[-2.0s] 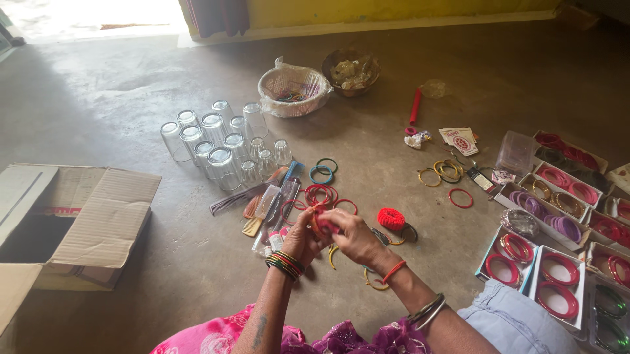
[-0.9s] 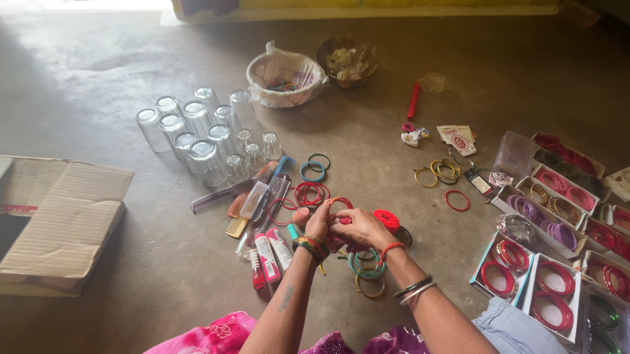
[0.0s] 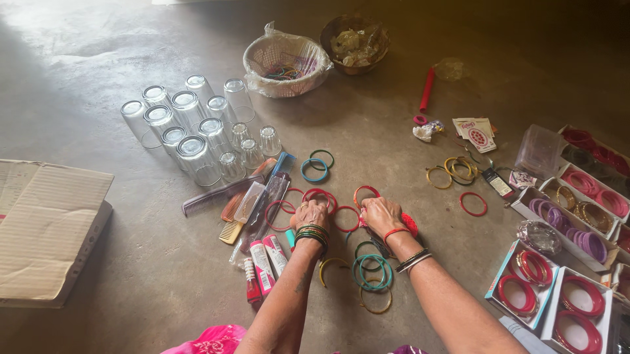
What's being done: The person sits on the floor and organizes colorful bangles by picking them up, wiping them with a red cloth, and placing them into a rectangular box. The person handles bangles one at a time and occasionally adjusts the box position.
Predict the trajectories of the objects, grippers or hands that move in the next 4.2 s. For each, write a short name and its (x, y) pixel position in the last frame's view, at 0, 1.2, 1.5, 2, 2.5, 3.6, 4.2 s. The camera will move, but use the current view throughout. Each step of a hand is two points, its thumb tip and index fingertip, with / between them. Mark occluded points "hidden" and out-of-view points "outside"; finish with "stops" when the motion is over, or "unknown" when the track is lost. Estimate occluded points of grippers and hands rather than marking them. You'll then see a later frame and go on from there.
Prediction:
red cloth: hidden hidden (343, 243) (338, 245) (347, 237) (317, 250) hidden
red-orange bangle: (318, 201) (332, 241) (339, 245) (336, 250) (320, 227) (317, 240) (364, 197)
left hand: (321, 216)/(323, 211) (335, 243)/(338, 233) (333, 250)/(337, 238) (333, 250)/(338, 240) (306, 232)/(316, 230) (311, 231)/(318, 225) (332, 198)/(332, 193)
right hand: (362, 209)/(365, 210) (333, 221)/(331, 219) (335, 216)/(330, 221) (334, 214)/(330, 220) (358, 201)/(348, 212) (326, 253)/(319, 242) (365, 213)/(363, 211)

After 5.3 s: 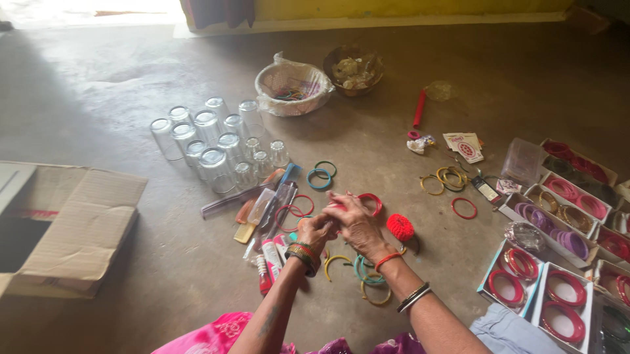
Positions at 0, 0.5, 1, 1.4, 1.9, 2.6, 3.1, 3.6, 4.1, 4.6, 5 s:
red cloth: (338, 210) (344, 242) (339, 237) (365, 231) (377, 228) (346, 238) (339, 237) (358, 246) (387, 232) stops
thin red bangle: (330, 216) (337, 228) (335, 229) (334, 219) (351, 225) (341, 229) (337, 230) (352, 228) (358, 204) (352, 208) (352, 208)
thin red bangle: (350, 224) (350, 224) (350, 224) (350, 224) (353, 227) (341, 229) (336, 229) (352, 230) (357, 205) (334, 215) (331, 219)
left hand: (334, 221)/(336, 219) (331, 241)/(335, 238) (332, 235)/(341, 237) (344, 228)/(345, 228) (349, 241)/(351, 234) (333, 231)/(338, 231) (332, 232)/(340, 232) (345, 229)/(348, 232) (364, 217)/(363, 216) (359, 223)/(356, 217) (358, 258)/(352, 255)
right hand: (340, 220)/(331, 206) (336, 227)/(332, 221) (338, 226)/(336, 219) (366, 215)/(365, 210) (379, 212)/(379, 208) (344, 229)/(338, 216) (343, 225)/(339, 220) (357, 226)/(360, 226) (387, 215)/(389, 213) (385, 211)/(387, 210) (382, 216)/(385, 211)

